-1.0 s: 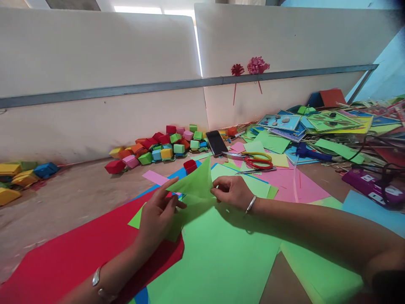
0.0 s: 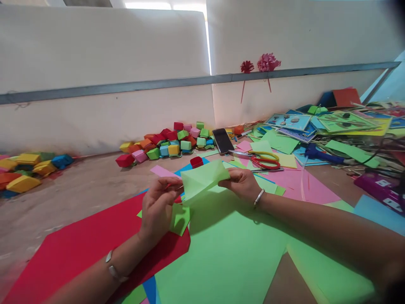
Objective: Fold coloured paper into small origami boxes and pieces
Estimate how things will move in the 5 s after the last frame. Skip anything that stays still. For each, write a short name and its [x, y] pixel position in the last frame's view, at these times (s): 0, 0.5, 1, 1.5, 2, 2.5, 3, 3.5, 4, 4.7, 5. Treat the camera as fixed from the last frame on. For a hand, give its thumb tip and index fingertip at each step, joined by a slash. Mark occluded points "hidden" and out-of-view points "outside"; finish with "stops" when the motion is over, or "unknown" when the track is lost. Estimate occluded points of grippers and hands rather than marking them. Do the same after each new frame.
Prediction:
light green paper square: [204, 180] [202, 192] [206, 193] [208, 198] [208, 200] [211, 205] [212, 211] [214, 208] [215, 206] [213, 209] [218, 208]
left hand: [177, 186]/[178, 183] [186, 186]/[191, 191] [193, 193]/[195, 192] [195, 193]/[198, 192] [196, 195]/[199, 195] [198, 200]/[201, 197] [202, 206]/[205, 211] [200, 207]/[213, 206] [198, 210]/[212, 211] [206, 214]/[219, 209] [206, 213]/[219, 208]
right hand: [217, 182]/[217, 184] [217, 184]/[236, 189] [217, 182]/[219, 174] [221, 179]/[220, 182] [222, 179]/[223, 185] [225, 185]/[224, 189] [226, 190]/[225, 193] [225, 189]/[224, 191] [224, 189]/[223, 189] [219, 202]/[216, 206] [233, 215]/[237, 220]

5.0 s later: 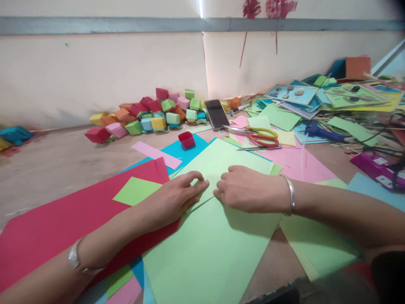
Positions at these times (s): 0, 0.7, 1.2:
right hand: [226, 195]/[230, 199] [248, 198]/[241, 198] [220, 212]/[200, 202]

